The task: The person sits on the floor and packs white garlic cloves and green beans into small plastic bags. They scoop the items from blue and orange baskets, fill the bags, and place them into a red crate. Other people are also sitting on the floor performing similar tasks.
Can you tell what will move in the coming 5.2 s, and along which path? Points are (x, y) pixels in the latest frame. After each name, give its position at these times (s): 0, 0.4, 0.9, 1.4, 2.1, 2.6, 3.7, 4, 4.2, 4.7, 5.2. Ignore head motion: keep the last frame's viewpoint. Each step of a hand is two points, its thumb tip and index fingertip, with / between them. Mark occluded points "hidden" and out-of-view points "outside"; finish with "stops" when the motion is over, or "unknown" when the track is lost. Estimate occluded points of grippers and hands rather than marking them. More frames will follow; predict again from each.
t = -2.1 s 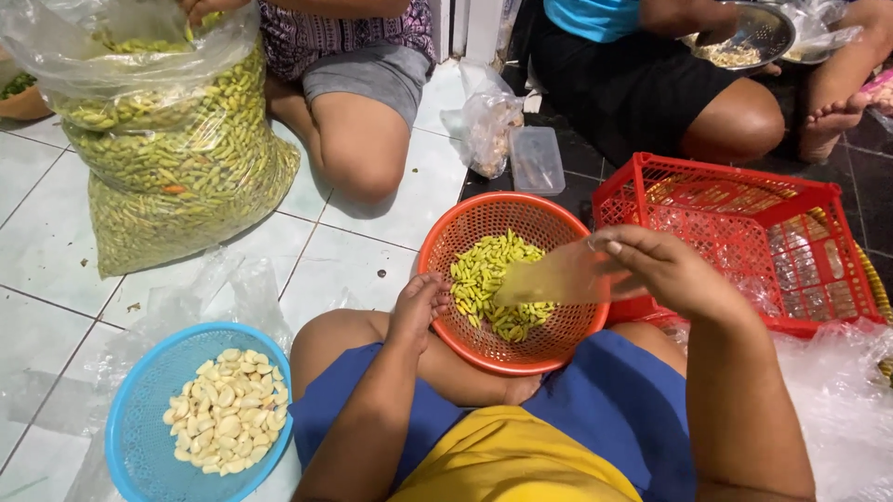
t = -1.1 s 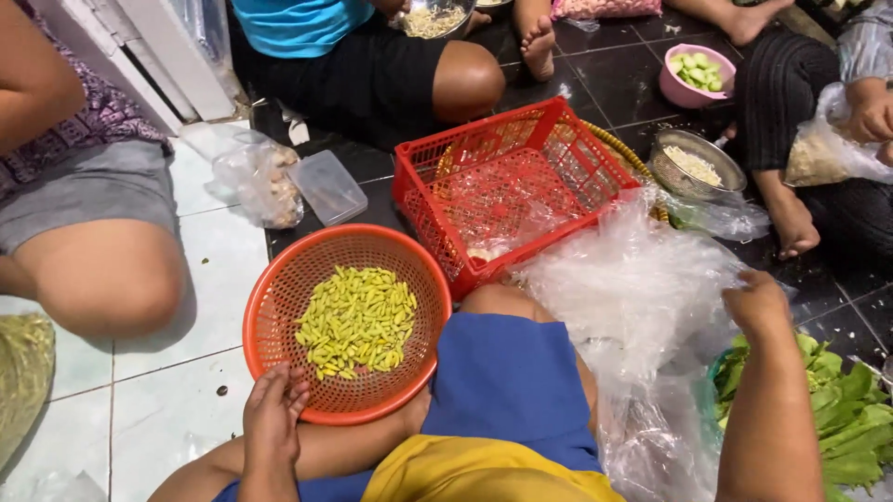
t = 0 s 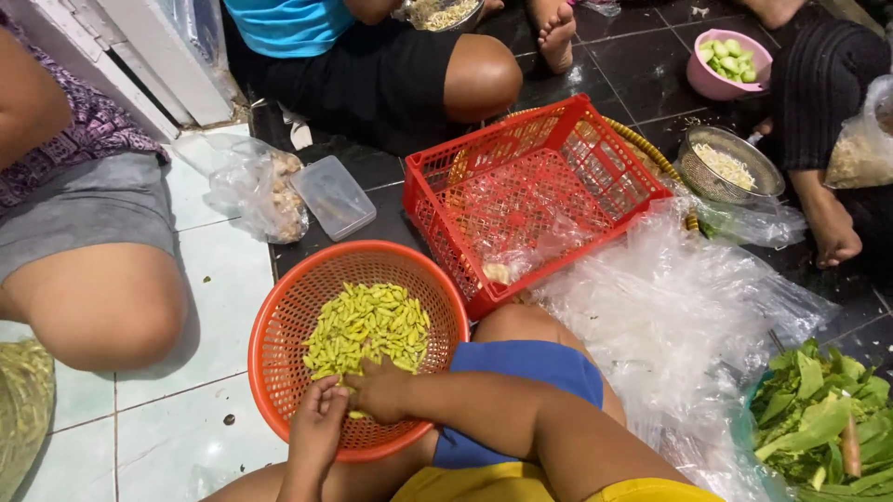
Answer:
left hand: (342, 393)/(338, 379) (341, 396)/(337, 383) (381, 414)/(374, 398) (380, 416)/(371, 398) (382, 413)/(375, 400) (385, 414)/(369, 395) (383, 422)/(372, 414) stops
right hand: (369, 415)/(341, 406) (364, 359)/(348, 354) (375, 410)/(354, 375) (386, 353)/(372, 353) (376, 405)/(372, 395) (406, 359)/(400, 345) (396, 377)/(393, 368) (396, 390)/(391, 382) (390, 404)/(383, 391) (393, 399)/(382, 392) (389, 381)/(378, 352)

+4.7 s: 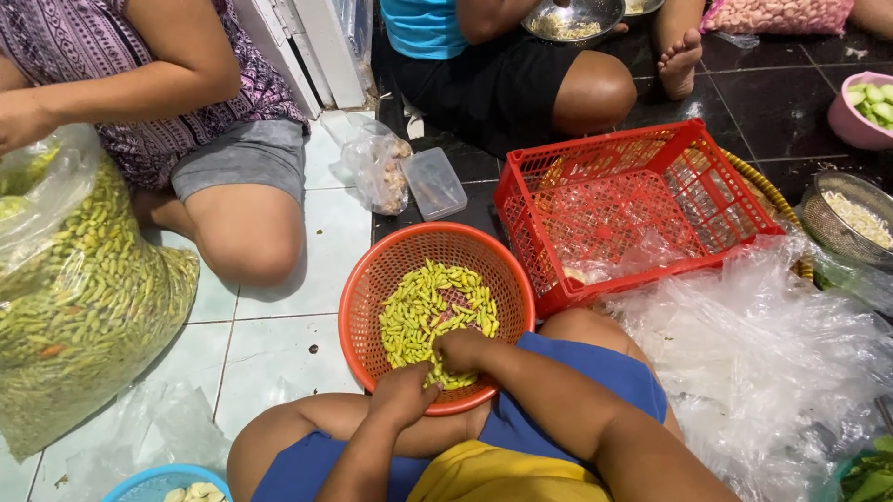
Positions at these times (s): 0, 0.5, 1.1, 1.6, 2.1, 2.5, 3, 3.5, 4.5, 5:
blue basket of garlic cloves: (167, 488) (167, 488) (167, 488) (167, 488) (167, 488) (167, 488) (167, 488) (167, 488) hidden (440, 333)
small clear bag of garlic: (582, 273) (582, 273) (582, 273) (582, 273) (582, 273) (582, 273) (582, 273) (582, 273) (582, 273) (576, 250)
left hand: (439, 384)/(429, 374) (440, 385)/(429, 375) (439, 386)/(428, 379) (440, 386)/(434, 373) (441, 387)/(431, 373) (431, 386)/(426, 395) (431, 379)/(430, 373) (191, 445)/(152, 452) unknown
right hand: (450, 369)/(441, 361) (449, 352)/(445, 325) (442, 367)/(436, 351) (440, 379)/(419, 359) (452, 358)/(442, 352) (427, 376)/(402, 351) (437, 374)/(428, 363) (452, 332)/(448, 322) (583, 222)/(585, 214) (578, 242)/(575, 241)

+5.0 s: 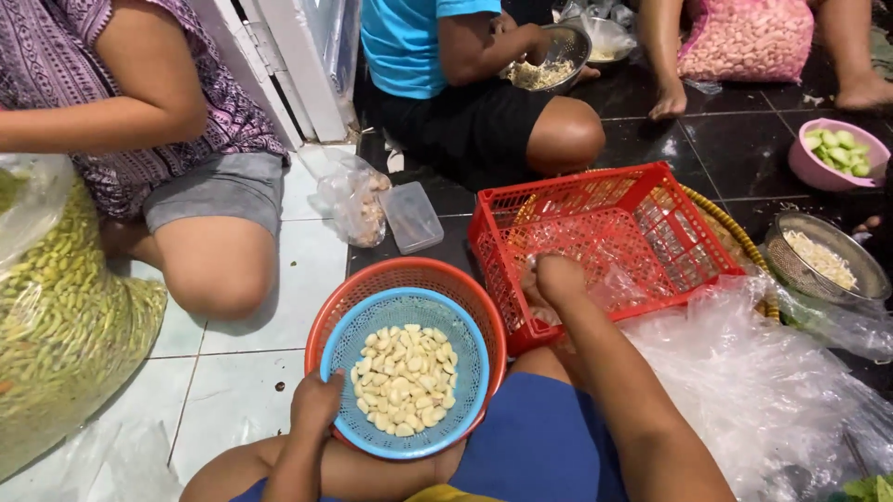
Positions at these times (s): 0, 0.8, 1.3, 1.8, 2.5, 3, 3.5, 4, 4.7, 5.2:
small clear bag of garlic: (539, 290) (413, 496) (370, 474) (384, 425) (454, 335) (386, 341) (351, 353) (349, 344) (320, 361) (317, 363)
left hand: (339, 369)/(338, 369) (419, 431)/(425, 398) (332, 414)/(361, 420) (234, 413)/(265, 406) (286, 389)/(288, 391) (302, 390)/(305, 385) (315, 394)/(315, 384) (318, 397)/(321, 386) stops
right hand: (545, 280)/(542, 279) (419, 419)/(423, 435) (431, 374)/(397, 373) (412, 403)/(411, 375) (494, 312)/(499, 282) (453, 296)/(446, 264) (436, 299)/(430, 268) (424, 286)/(429, 253) (419, 279)/(419, 251) (424, 281)/(426, 272)

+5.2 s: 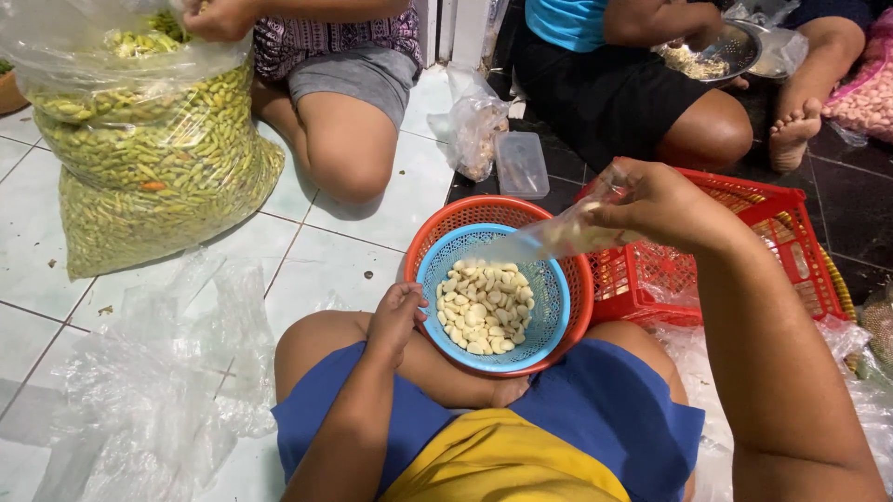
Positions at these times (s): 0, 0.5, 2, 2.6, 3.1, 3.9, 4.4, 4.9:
small clear bag of garlic: (558, 234) (561, 239) (735, 306) hidden hidden hidden hidden hidden
small clear bag of garlic: hidden hidden hidden (631, 298) (634, 292) (514, 316) (491, 349) (487, 350)
left hand: (416, 292)/(424, 288) (416, 293)/(423, 288) (414, 296)/(418, 290) (419, 295)/(420, 291) (423, 299)/(425, 293) (447, 305)/(446, 294) (477, 333)/(480, 325) (470, 334)/(474, 330)
right hand: (589, 215)/(593, 208) (593, 213)/(590, 208) (822, 277)/(812, 271) (658, 287)/(660, 275) (640, 294)/(638, 299) (551, 315)/(533, 294) (492, 327)/(494, 310) (491, 333)/(488, 314)

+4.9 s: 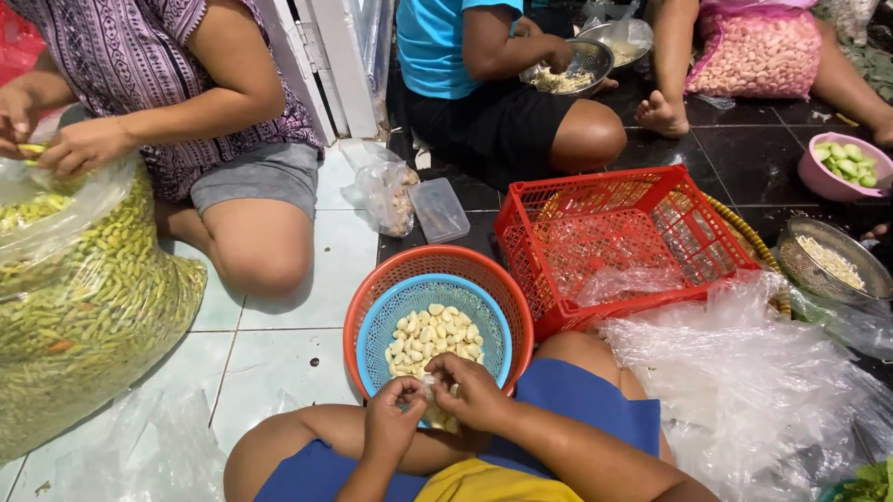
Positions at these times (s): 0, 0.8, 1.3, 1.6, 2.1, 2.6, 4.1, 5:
small clear bag of garlic: (438, 407) (428, 409) (429, 402) (430, 407) (433, 402) (428, 401) (419, 424) (429, 394)
left hand: (420, 395)/(423, 391) (410, 391)/(414, 394) (413, 389)/(415, 395) (419, 397)/(416, 405) (424, 396)/(432, 386) (405, 385)/(411, 389) (423, 393)/(405, 369) (431, 395)/(419, 408)
right hand: (435, 390)/(428, 372) (428, 390)/(431, 394) (421, 401)/(426, 384) (426, 400)/(432, 391) (432, 401)/(448, 400) (436, 391)/(447, 388) (422, 387)/(427, 389) (436, 356)/(440, 358)

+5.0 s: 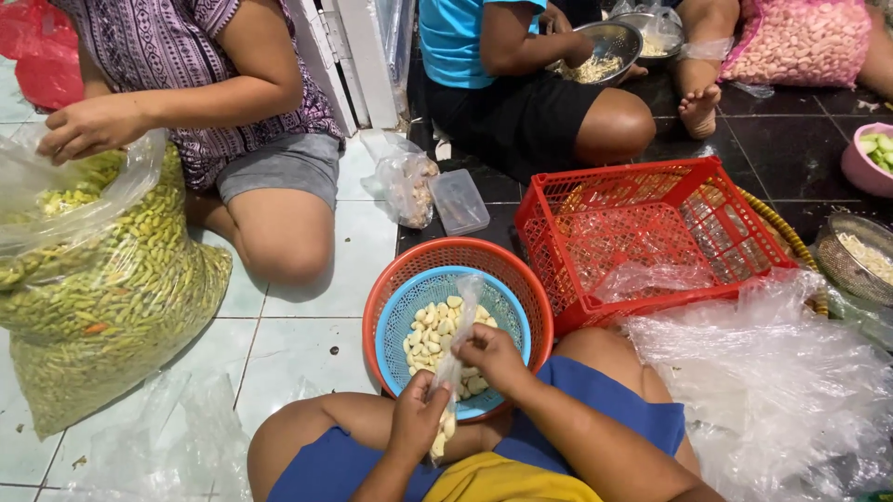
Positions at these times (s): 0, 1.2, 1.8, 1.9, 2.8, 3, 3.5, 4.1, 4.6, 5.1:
small clear bag of garlic: (446, 383) (454, 384) (434, 330) (433, 326) (511, 287) (497, 294) (488, 283) (483, 282) (489, 295) (466, 297)
left hand: (448, 385)/(436, 397) (446, 383)/(437, 382) (399, 328)/(382, 328) (364, 319)/(349, 320) (420, 343)/(414, 339) (416, 343)/(411, 341) (419, 343)/(414, 340) stops
right hand: (454, 346)/(458, 348) (548, 270)/(550, 271) (470, 347)/(464, 316) (480, 342)/(474, 318) (539, 272)/(544, 245) (520, 280)/(518, 252) (504, 276)/(500, 250) (498, 274)/(498, 247) (489, 280)/(487, 259) (490, 251)/(483, 256)

